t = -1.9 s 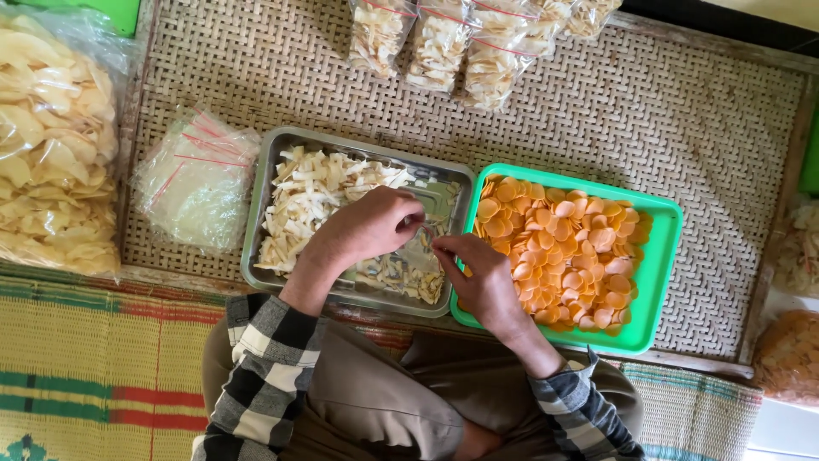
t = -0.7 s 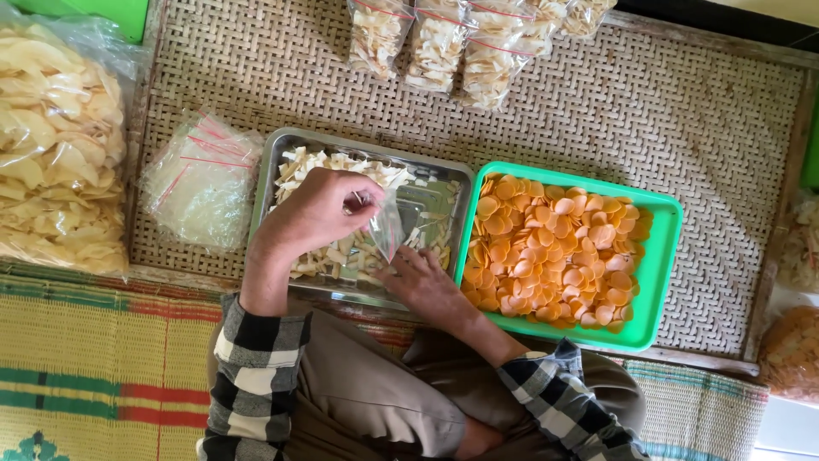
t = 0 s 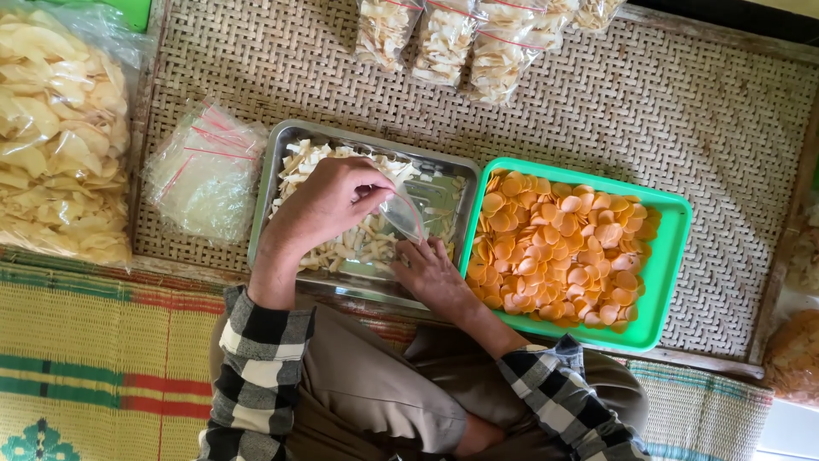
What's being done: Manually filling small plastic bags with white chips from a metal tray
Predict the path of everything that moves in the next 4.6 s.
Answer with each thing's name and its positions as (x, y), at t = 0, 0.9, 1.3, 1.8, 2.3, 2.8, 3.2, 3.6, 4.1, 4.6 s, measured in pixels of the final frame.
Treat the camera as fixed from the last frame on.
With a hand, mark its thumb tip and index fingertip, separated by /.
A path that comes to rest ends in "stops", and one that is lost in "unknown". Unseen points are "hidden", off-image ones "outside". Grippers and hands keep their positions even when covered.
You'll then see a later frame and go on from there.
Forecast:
small clear zip bag: (403, 216) (427, 232) (439, 246) (423, 233) (411, 219) (413, 224) (412, 229) (434, 242) (429, 245) (423, 245)
left hand: (391, 199)/(394, 197) (409, 212)/(413, 210) (440, 233)/(439, 235) (407, 215)/(412, 214) (399, 194)/(403, 197) (403, 200)/(410, 201) (403, 207)/(408, 205) (426, 220)/(430, 217) (419, 224)/(425, 220) (421, 218)/(416, 225)
right hand: (392, 275)/(399, 268) (494, 256)/(492, 257) (447, 250)/(448, 245) (479, 229)/(473, 222) (404, 270)/(388, 263) (403, 268)/(391, 258) (425, 263)/(423, 265) (452, 250)/(461, 243) (481, 233)/(481, 227) (437, 278)/(441, 253)

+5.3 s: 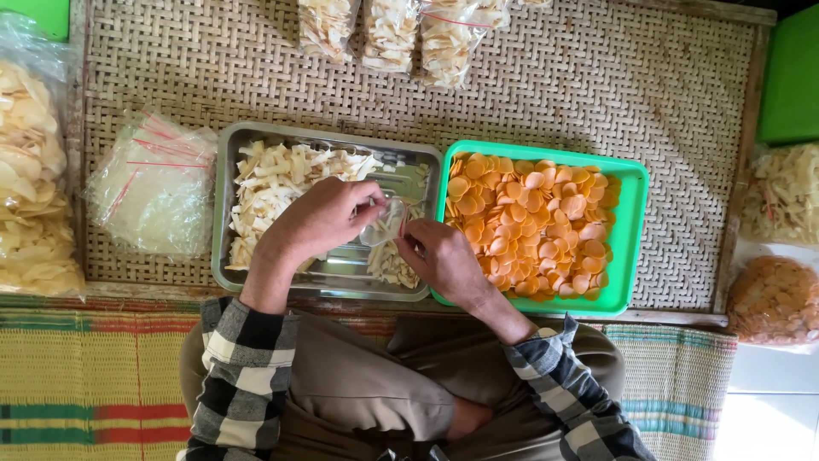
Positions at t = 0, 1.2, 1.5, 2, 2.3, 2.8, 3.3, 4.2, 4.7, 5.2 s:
small clear zip bag: (384, 224) (373, 212) (376, 217) (382, 222) (380, 218) (373, 214) (378, 218) (380, 218) (377, 213) (383, 212)
left hand: (375, 211)/(380, 211) (357, 192)/(355, 187) (363, 194)/(361, 194) (373, 204)/(374, 203) (361, 194)/(363, 197) (356, 193)/(359, 191) (363, 196)/(368, 194) (358, 192)/(364, 194) (358, 190)/(362, 190) (371, 187)/(374, 187)
right hand: (398, 240)/(405, 243) (384, 256)/(384, 262) (402, 269)/(395, 269) (399, 221)/(396, 212) (424, 218)/(421, 215) (386, 245)/(382, 246) (409, 261)/(403, 260) (436, 196)/(429, 197) (381, 250)/(386, 247) (397, 286)/(397, 286)

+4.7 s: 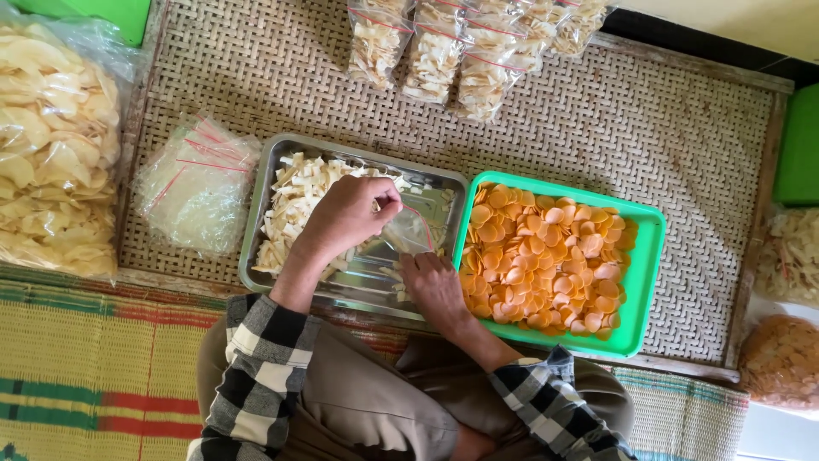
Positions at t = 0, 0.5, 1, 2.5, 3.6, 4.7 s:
small clear zip bag: (408, 232) (413, 231) (428, 244) (403, 219) (403, 225) (395, 216)
left hand: (393, 208)/(396, 208) (404, 207)/(407, 207) (420, 222)/(424, 223) (390, 190)/(396, 191) (392, 197)/(400, 202) (381, 187)/(386, 192)
right hand: (403, 268)/(408, 265) (421, 303)/(421, 303) (432, 245)/(436, 241) (392, 270)/(397, 274) (436, 242)/(437, 236) (396, 261)/(396, 262)

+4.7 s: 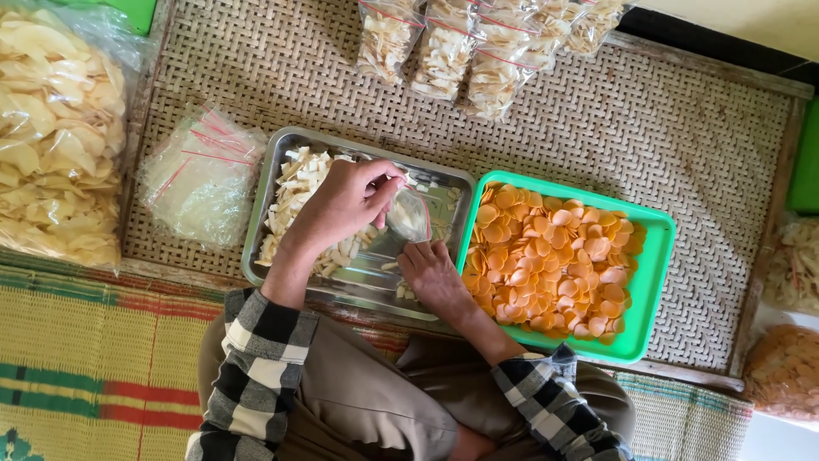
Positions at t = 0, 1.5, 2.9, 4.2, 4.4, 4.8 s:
small clear zip bag: (408, 216) (421, 240) (394, 205) (414, 241) (415, 243) (415, 224)
left hand: (396, 186)/(400, 192) (412, 222)/(417, 221) (385, 175)/(388, 173) (411, 214)/(410, 217) (415, 221)/(414, 226) (404, 200)/(405, 201)
right hand: (405, 261)/(406, 262) (431, 264)/(427, 256) (379, 255)/(367, 243) (436, 258)/(448, 246) (428, 246)/(431, 238) (431, 259)/(430, 254)

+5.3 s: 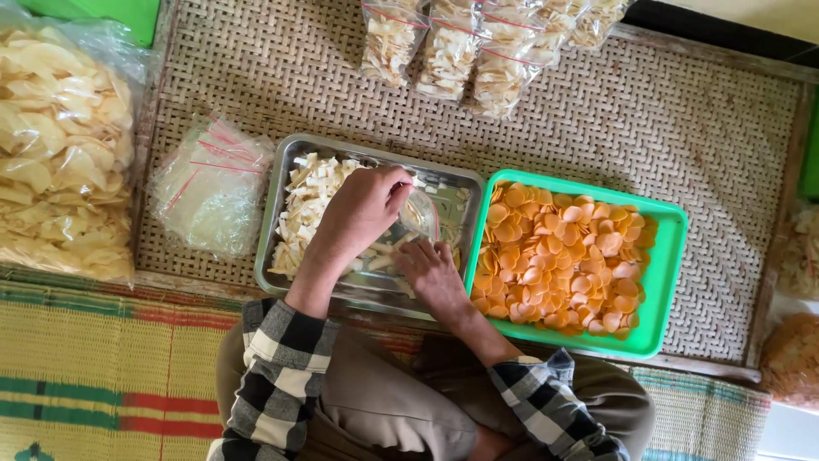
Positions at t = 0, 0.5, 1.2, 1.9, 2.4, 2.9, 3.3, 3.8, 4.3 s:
small clear zip bag: (417, 218) (418, 221) (442, 234) (430, 230) (422, 236) (410, 234) (405, 234) (406, 238) (441, 249)
left hand: (404, 192)/(406, 193) (406, 196)/(408, 198) (440, 219)/(445, 222) (418, 211)/(420, 207) (418, 210)/(421, 203) (407, 210)/(408, 206) (402, 208)/(402, 203) (403, 210)/(403, 212) (442, 230)/(440, 232)
right hand: (404, 262)/(398, 261) (436, 270)/(428, 260) (447, 234)/(445, 233) (436, 249)/(423, 246) (440, 268)/(434, 237) (430, 271)/(428, 264) (423, 269)/(420, 268) (471, 283)/(468, 281) (448, 256)/(448, 254)

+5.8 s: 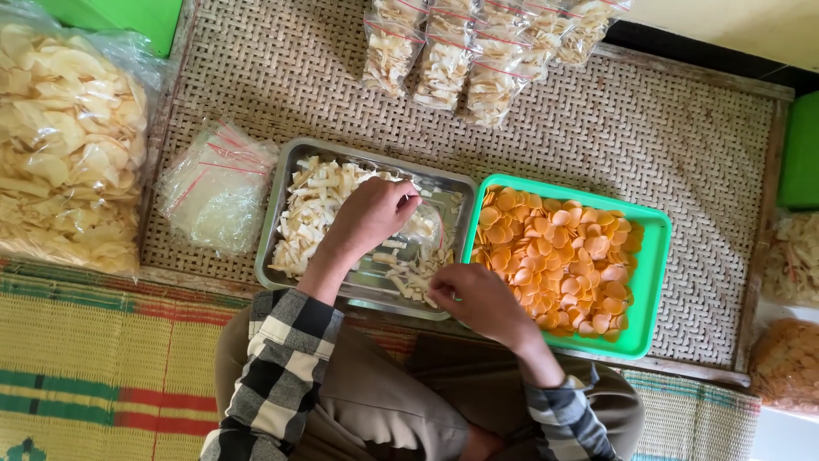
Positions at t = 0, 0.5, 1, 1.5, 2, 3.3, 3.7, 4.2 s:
small clear zip bag: (422, 227) (442, 242) (432, 234) (429, 224) (430, 225) (434, 233) (436, 235) (428, 229)
left hand: (415, 202)/(411, 207) (441, 224)/(442, 228) (420, 214)/(423, 219) (422, 204)/(421, 204) (417, 201)/(419, 203) (426, 215)/(426, 216) (427, 214)/(429, 216) (417, 204)/(418, 208)
right hand: (435, 294)/(440, 294) (449, 249)/(455, 248) (440, 259)/(440, 245) (425, 268)/(424, 261) (403, 262)/(396, 255) (460, 224)/(461, 218) (461, 221)/(459, 217) (403, 268)/(403, 259)

